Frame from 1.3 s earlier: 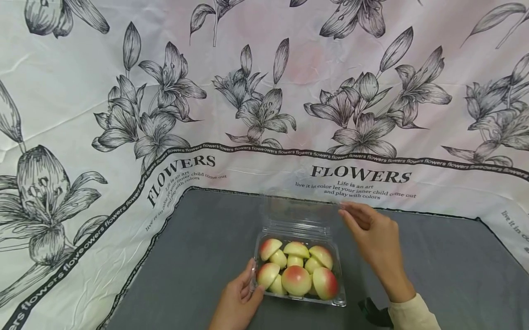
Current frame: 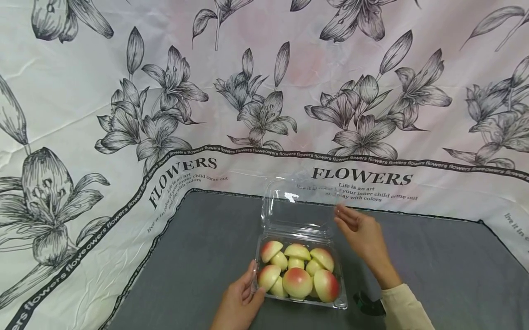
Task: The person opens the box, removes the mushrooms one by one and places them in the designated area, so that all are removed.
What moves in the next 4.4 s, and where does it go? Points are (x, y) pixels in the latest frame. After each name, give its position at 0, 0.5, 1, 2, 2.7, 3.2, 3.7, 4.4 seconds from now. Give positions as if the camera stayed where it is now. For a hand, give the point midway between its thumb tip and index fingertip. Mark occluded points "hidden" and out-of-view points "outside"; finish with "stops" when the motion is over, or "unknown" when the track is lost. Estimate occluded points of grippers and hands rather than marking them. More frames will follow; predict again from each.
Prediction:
right hand: (340, 210) (339, 216) (337, 222) (335, 230) (337, 230) (324, 248) (322, 261) (325, 261)

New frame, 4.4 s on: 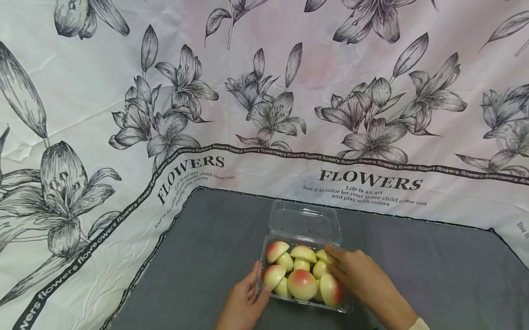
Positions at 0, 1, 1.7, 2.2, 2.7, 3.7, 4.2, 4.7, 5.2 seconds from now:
yellow mushroom with red-tinged cap: (326, 260) (336, 251) (360, 248) (361, 250) (361, 253) stops
right hand: (331, 264) (342, 242) (366, 237) (365, 240) (362, 244) (360, 246) (336, 260) (310, 294) (306, 290)

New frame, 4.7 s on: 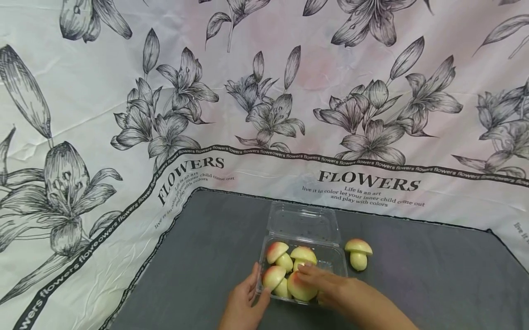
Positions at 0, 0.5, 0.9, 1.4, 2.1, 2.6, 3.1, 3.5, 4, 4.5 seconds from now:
yellow mushroom with red-tinged cap: (302, 286) (302, 286) (301, 285) (302, 281) (312, 269) (325, 264) (351, 254) (368, 251) (382, 250) (390, 252)
right hand: (309, 293) (305, 290) (303, 288) (310, 280) (321, 264) (337, 259) (363, 247) (381, 242) (395, 241) (402, 245)

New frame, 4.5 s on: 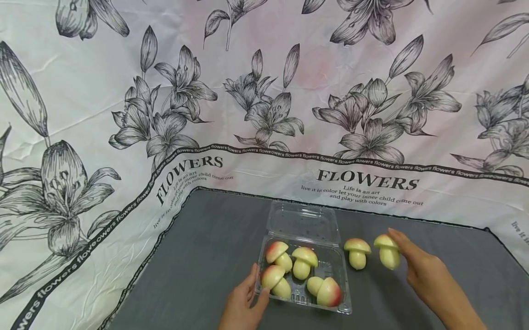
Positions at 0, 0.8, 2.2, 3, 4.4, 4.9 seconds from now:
right hand: (401, 244) (397, 249) (390, 247) (345, 239) (308, 252) (308, 253)

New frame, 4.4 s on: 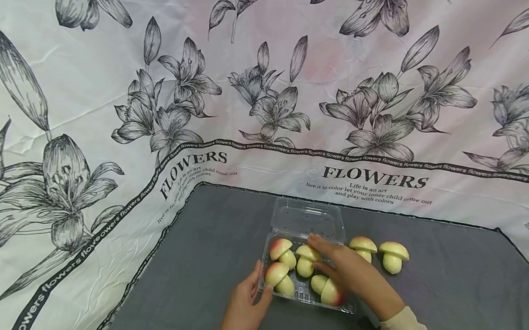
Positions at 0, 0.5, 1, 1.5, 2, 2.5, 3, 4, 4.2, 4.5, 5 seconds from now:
yellow mushroom with red-tinged cap: (308, 260) (309, 261) (310, 260) (315, 257) (323, 254) (332, 253) (349, 253) (388, 253) (394, 254) (403, 257) (419, 261)
right hand: (312, 251) (313, 252) (315, 251) (322, 247) (330, 244) (340, 243) (356, 243) (401, 246) (407, 247) (416, 249) (432, 250)

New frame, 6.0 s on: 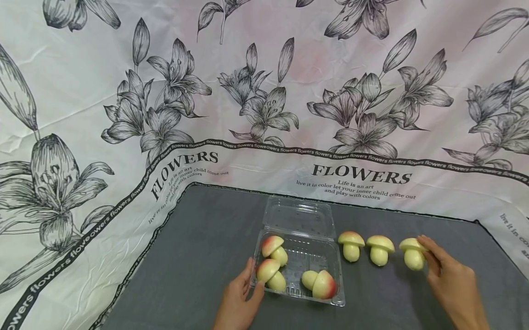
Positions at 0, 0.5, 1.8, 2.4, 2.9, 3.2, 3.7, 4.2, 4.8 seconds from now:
yellow mushroom with red-tinged cap: (414, 253) (412, 254) (410, 257) (425, 265) stops
right hand: (426, 241) (418, 242) (412, 248) (393, 242) (412, 238) (390, 237) (348, 240) (302, 251) (279, 264)

